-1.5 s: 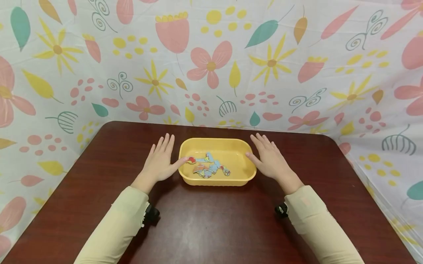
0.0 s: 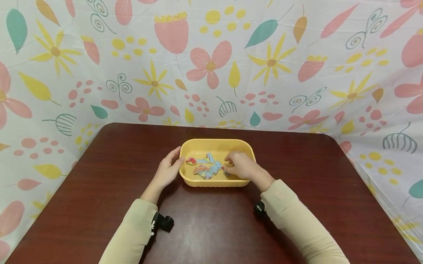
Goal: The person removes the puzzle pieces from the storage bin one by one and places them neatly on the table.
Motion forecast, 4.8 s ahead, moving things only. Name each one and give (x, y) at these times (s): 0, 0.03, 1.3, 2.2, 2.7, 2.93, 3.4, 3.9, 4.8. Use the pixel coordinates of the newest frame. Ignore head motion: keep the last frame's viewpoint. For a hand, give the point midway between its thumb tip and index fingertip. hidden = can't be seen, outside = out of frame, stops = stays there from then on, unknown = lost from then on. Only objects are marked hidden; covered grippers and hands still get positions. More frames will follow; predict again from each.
long blue puzzle piece with red and yellow picture: (223, 169) (223, 168) (224, 165) (237, 154) (246, 150) (251, 149) (261, 147) (269, 148) (271, 153)
right hand: (231, 165) (231, 166) (234, 164) (248, 150) (260, 145) (266, 144) (277, 143) (285, 144) (287, 145)

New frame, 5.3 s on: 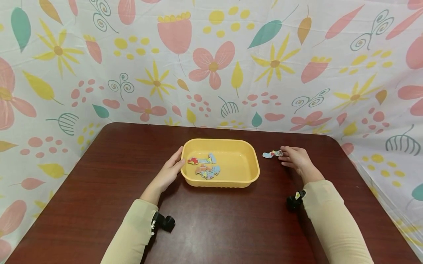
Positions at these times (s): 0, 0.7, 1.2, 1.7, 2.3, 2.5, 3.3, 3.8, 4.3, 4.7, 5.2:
right hand: (290, 146) (290, 145) (291, 145) (292, 143) (281, 141) (277, 140) (258, 139) (248, 143) (236, 149) (231, 153) (227, 157)

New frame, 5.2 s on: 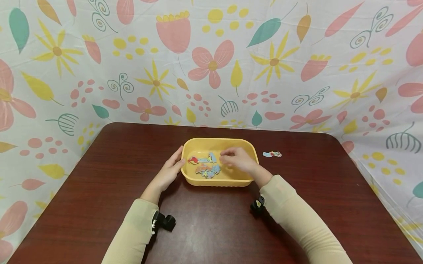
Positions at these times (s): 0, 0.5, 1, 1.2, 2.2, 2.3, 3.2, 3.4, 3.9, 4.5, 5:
star-shaped light blue puzzle piece: (216, 169) (216, 169) (216, 169) (215, 169) (215, 170) (216, 169) (220, 163) (221, 162) (228, 157) (236, 152) (244, 150)
right hand: (227, 156) (225, 162) (223, 166) (223, 168) (225, 167) (225, 167) (228, 159) (229, 158) (236, 152) (245, 148) (253, 146)

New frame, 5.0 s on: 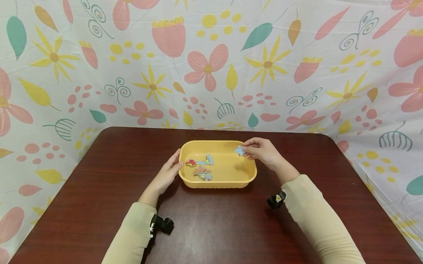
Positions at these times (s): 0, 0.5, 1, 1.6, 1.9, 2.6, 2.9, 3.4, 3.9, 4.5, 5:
star-shaped light blue puzzle piece: (240, 151) (248, 150) (255, 150) (266, 151) (272, 151) (283, 152) (285, 152) (285, 153) stops
right hand: (249, 147) (258, 147) (265, 147) (275, 148) (282, 148) (294, 150) (296, 150) (296, 150) (296, 151) (293, 150) (293, 149)

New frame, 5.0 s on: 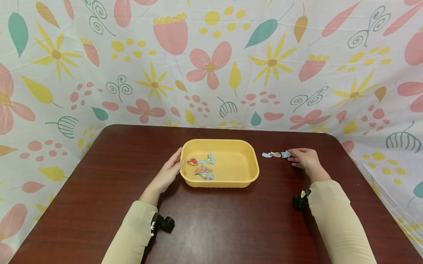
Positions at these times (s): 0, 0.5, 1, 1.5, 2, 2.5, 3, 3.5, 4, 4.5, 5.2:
right hand: (296, 149) (301, 149) (304, 147) (298, 144) (291, 142) (281, 141) (269, 141) (260, 142) (252, 143) (242, 146) (228, 151)

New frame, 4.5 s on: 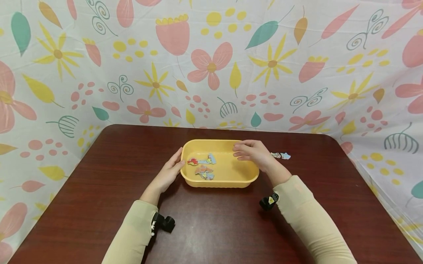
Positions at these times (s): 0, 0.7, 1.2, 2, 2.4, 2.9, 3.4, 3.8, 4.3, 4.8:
right hand: (242, 146) (228, 150) (220, 152) (213, 156) (211, 160) (210, 167) (209, 170) (208, 170) (210, 169) (213, 165)

